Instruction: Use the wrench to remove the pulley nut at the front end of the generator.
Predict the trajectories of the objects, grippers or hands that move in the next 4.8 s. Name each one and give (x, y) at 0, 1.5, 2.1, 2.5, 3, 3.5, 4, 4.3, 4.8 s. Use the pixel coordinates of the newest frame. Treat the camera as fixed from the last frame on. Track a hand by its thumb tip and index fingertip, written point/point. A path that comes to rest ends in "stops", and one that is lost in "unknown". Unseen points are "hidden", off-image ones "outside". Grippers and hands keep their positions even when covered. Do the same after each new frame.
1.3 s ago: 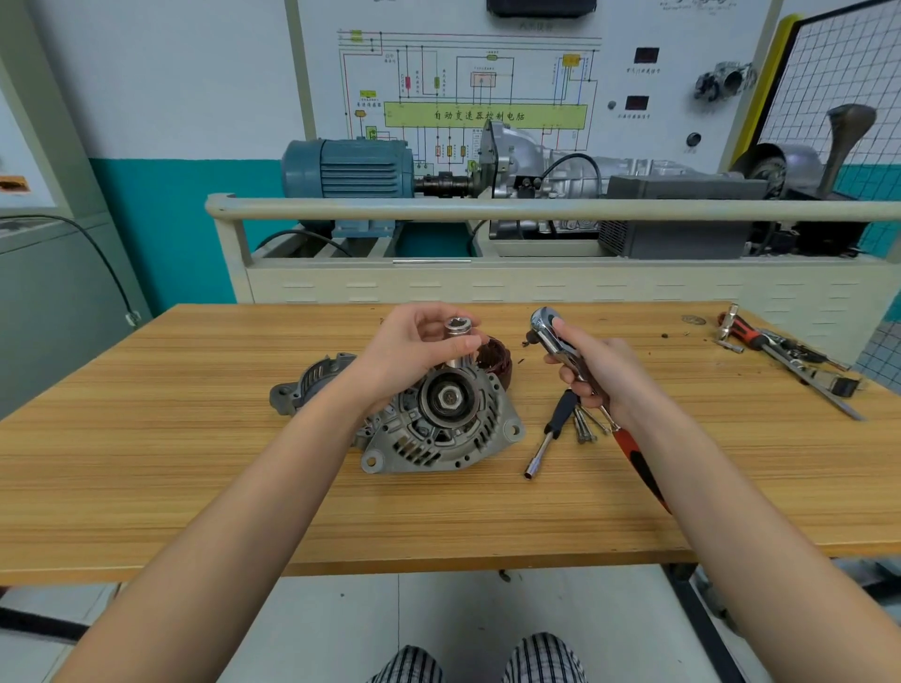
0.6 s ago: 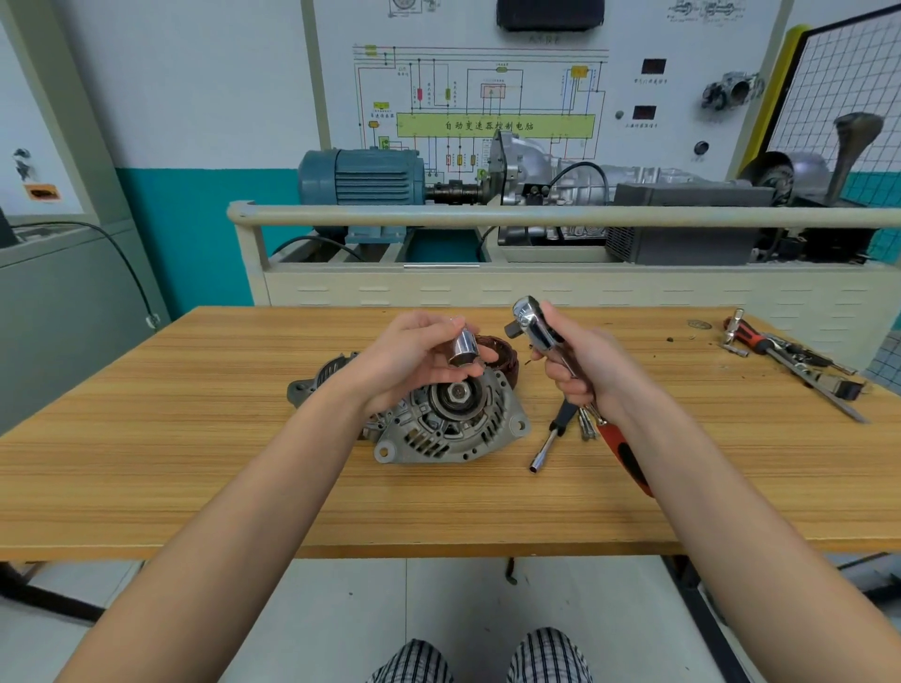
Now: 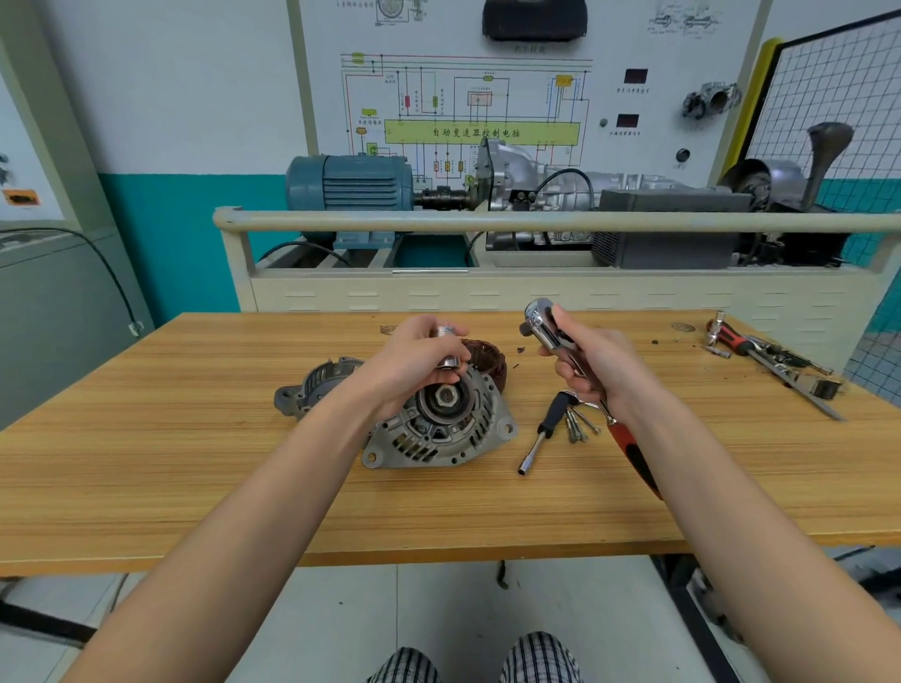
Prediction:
large ratchet wrench with red handle: (597, 400) (561, 420) (563, 435) (546, 452) (535, 465) (519, 472) (504, 441) (482, 390) (471, 387)
chrome socket: (446, 346) (456, 393) (457, 390) (450, 387) (448, 393) (436, 395) (440, 394) (448, 394) (438, 397)
black pulley: (445, 397) (445, 397) (442, 391) (438, 388) (430, 394) (417, 398) (430, 397) stops
left hand: (465, 350)/(470, 335) (466, 414)/(486, 375) (469, 415)/(459, 380) (473, 413)/(452, 379) (460, 411)/(460, 376) (440, 410)/(449, 381) (447, 407)/(455, 375) (445, 426)/(440, 354) (455, 425)/(429, 352)
right hand: (548, 307)/(534, 353) (493, 337)/(496, 391) (496, 352)/(497, 400) (485, 358)/(490, 414) (485, 367)/(479, 407) (475, 374)/(469, 416) (432, 388)/(449, 381) (436, 399)/(457, 390) (432, 405)/(460, 399)

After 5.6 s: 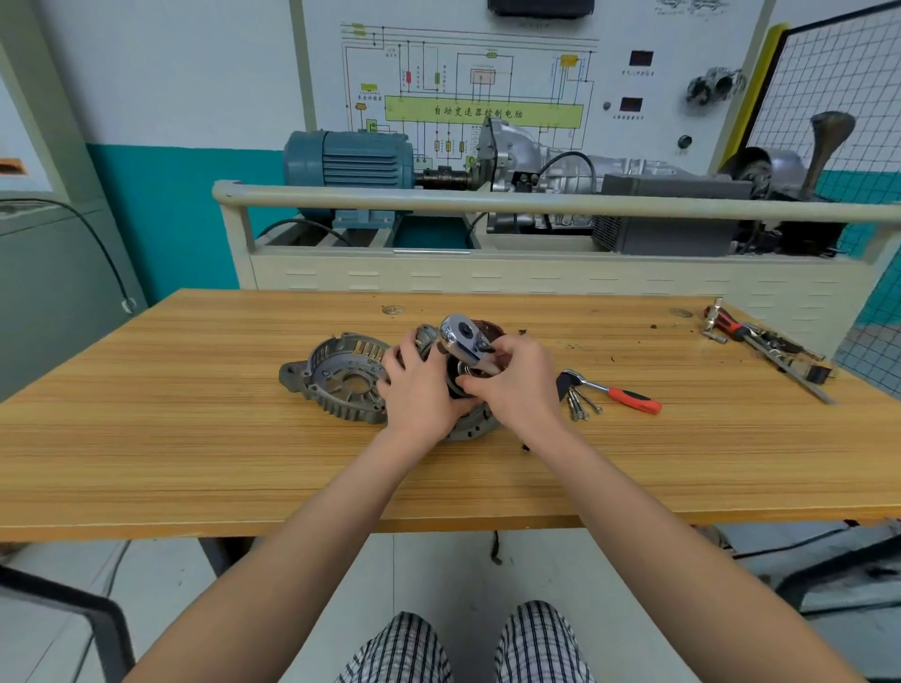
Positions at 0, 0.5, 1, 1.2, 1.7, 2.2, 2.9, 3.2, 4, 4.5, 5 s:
large ratchet wrench with red handle: (487, 363) (490, 365) (571, 404) (558, 413) (545, 439) (528, 456) (538, 450) (550, 401) (554, 397) (511, 472) (546, 353)
left hand: (474, 394)/(443, 345) (493, 397)/(442, 328) (486, 375)/(475, 347) (485, 373)/(474, 345) (486, 374)/(473, 350) (484, 372)/(460, 357) (490, 403)/(468, 333) (475, 400)/(470, 343) (479, 397)/(461, 340) (479, 391)/(456, 342) (468, 397)/(464, 340)
right hand: (458, 381)/(474, 369) (451, 379)/(473, 362) (540, 305)/(515, 361) (505, 328)/(508, 374) (501, 338)/(494, 376) (502, 345)/(494, 379) (496, 344)/(487, 394) (491, 352)/(498, 376) (477, 345)/(491, 374) (472, 365)/(471, 396) (462, 360)/(474, 359)

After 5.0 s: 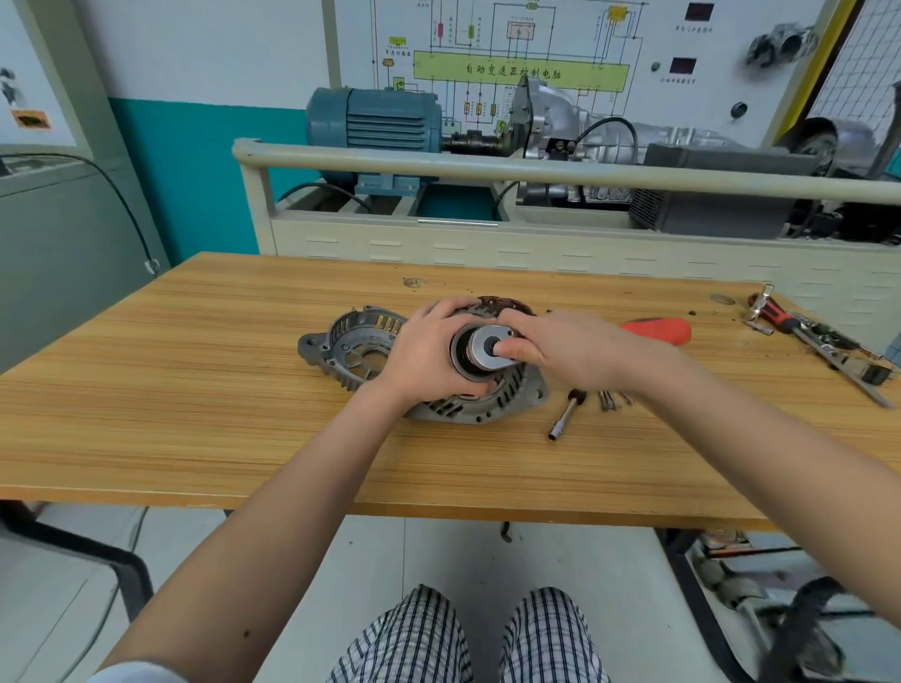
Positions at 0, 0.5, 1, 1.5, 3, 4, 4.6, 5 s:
large ratchet wrench with red handle: (584, 339) (574, 297) (546, 379) (525, 256) (543, 383) (493, 248) (598, 364) (524, 255)
left hand: (494, 381)/(492, 320) (489, 397)/(511, 316) (509, 382)/(469, 335) (497, 388)/(483, 329) (512, 386)/(472, 335) (496, 390)/(484, 337) (506, 377)/(462, 336) (501, 378)/(463, 318)
right hand: (491, 342)/(503, 342) (507, 342)/(506, 337) (517, 350)/(508, 362) (492, 345)/(473, 346) (530, 342)/(514, 341) (457, 345)/(456, 348) (497, 337)/(485, 325) (461, 336)/(455, 350)

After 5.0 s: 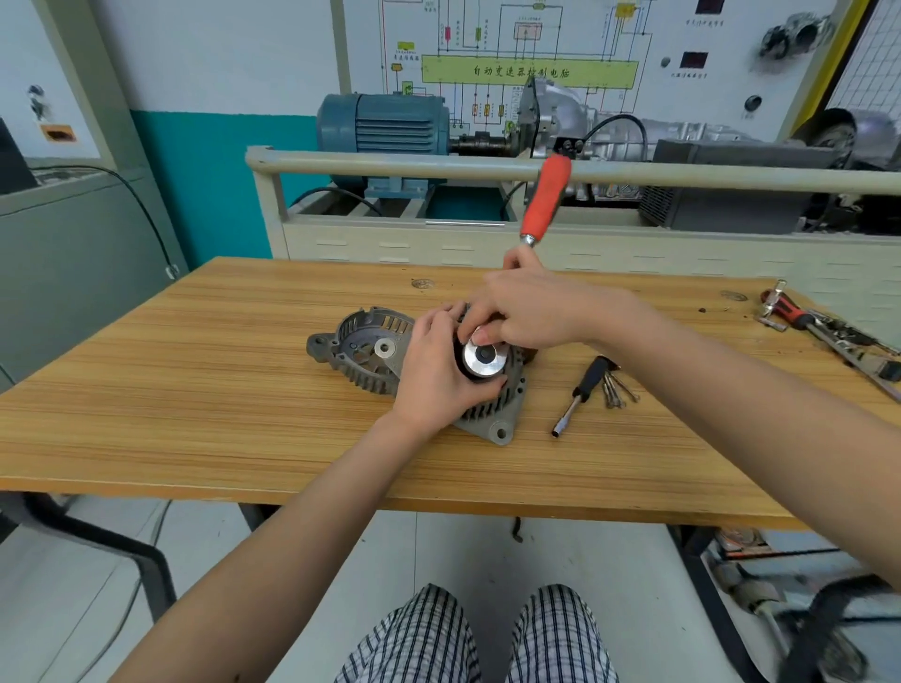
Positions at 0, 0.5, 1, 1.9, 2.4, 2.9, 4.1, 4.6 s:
large ratchet wrench with red handle: (522, 253) (613, 279) (596, 306) (619, 319) (661, 309) (669, 328) (684, 353) (684, 353)
chrome socket: hidden (504, 291) (538, 306) (565, 323) (615, 325) (612, 345) (600, 335) (600, 335)
generator front housing with rotor: (467, 382) (465, 372) (467, 371) (459, 359) (459, 359) (459, 359) (461, 372) (461, 373)
steel pulley nut: hidden (474, 355) (476, 355) (435, 282) hidden hidden (580, 356) (580, 356)
left hand: (503, 375)/(465, 317) (485, 362)/(475, 317) (487, 365)/(469, 341) (440, 293)/(436, 267) (583, 337)/(591, 340) (576, 354)/(579, 354) (442, 338)/(437, 317) (442, 342)/(434, 309)
right hand: (462, 333)/(456, 347) (543, 262)/(525, 254) (586, 283)/(569, 304) (601, 289)/(588, 320) (632, 291)/(638, 313) (632, 314)/(635, 335) (439, 397)/(447, 322) (480, 391)/(437, 330)

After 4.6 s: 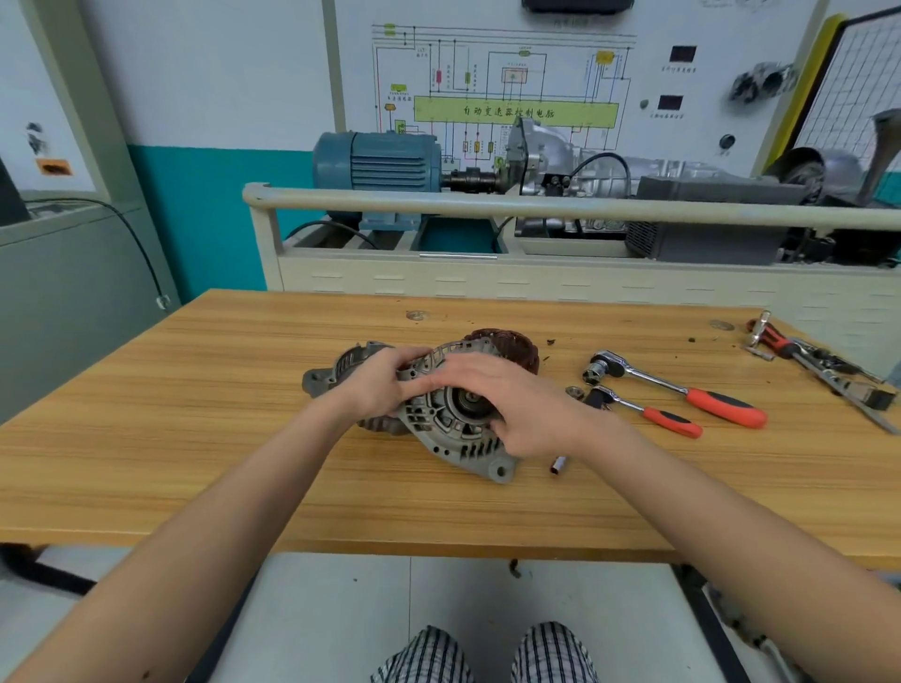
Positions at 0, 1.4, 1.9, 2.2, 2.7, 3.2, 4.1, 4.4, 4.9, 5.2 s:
generator front housing with rotor: (459, 410) (469, 404) (471, 403) (472, 400) (478, 401) (485, 400) stops
black pulley: (474, 399) (502, 384) (505, 386) (510, 380) (517, 378) (557, 380) (554, 387) (552, 401) hidden hidden
left hand: (440, 379)/(431, 345) (471, 359)/(435, 382) (476, 356)/(434, 377) (480, 353)/(432, 365) (490, 351)/(446, 364) (491, 353)/(446, 360) (479, 362)/(449, 376) (473, 370)/(444, 370) (491, 371)/(441, 359) (489, 385)/(449, 370)
right hand: (479, 429)/(435, 368) (465, 385)/(506, 348) (505, 418)/(480, 357) (484, 392)/(496, 342) (487, 402)/(517, 341) (552, 408)/(546, 350) (537, 403)/(544, 375) (537, 422)/(553, 393) (493, 382)/(518, 363) (492, 387)/(518, 365)

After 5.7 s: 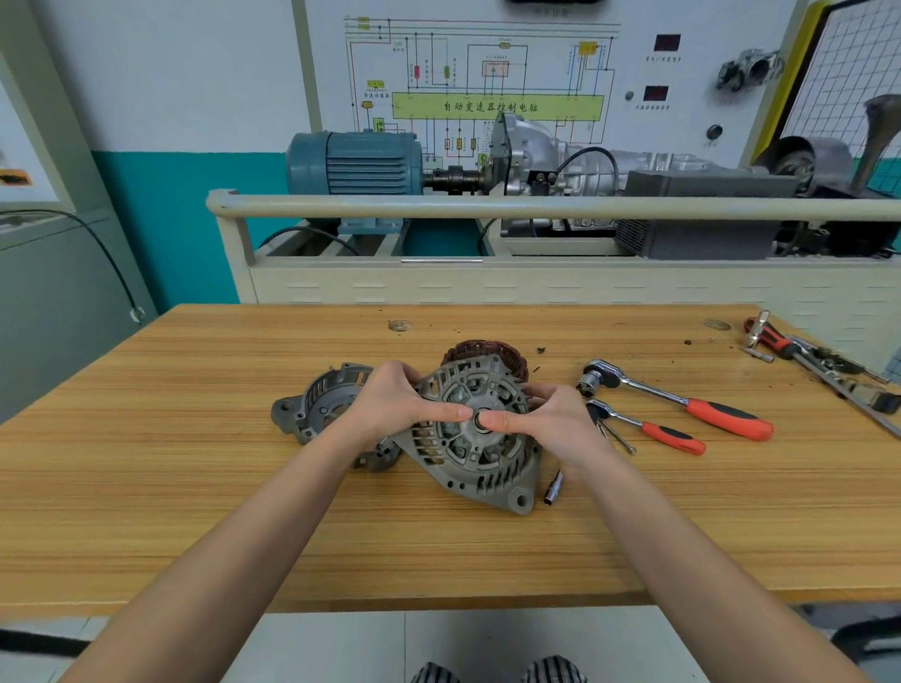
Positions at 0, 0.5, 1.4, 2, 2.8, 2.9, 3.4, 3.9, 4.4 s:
generator front housing with rotor: (472, 431) (472, 419) (486, 413) (486, 438) (497, 449) (497, 456) (500, 445) (489, 446) (485, 448)
left hand: (475, 412)/(427, 394) (476, 410)/(435, 373) (480, 457)/(450, 387) (473, 479)/(450, 422) (503, 493)/(465, 399) (501, 495)/(458, 419) (482, 399)/(420, 416) (436, 416)/(414, 443) (422, 415)/(416, 442)
right hand: (480, 417)/(508, 388) (478, 428)/(512, 377) (471, 484)/(522, 385) (487, 510)/(522, 419) (498, 480)/(545, 405) (503, 478)/(543, 406) (515, 358)/(515, 366) (560, 378)/(543, 403) (533, 426)/(516, 427)

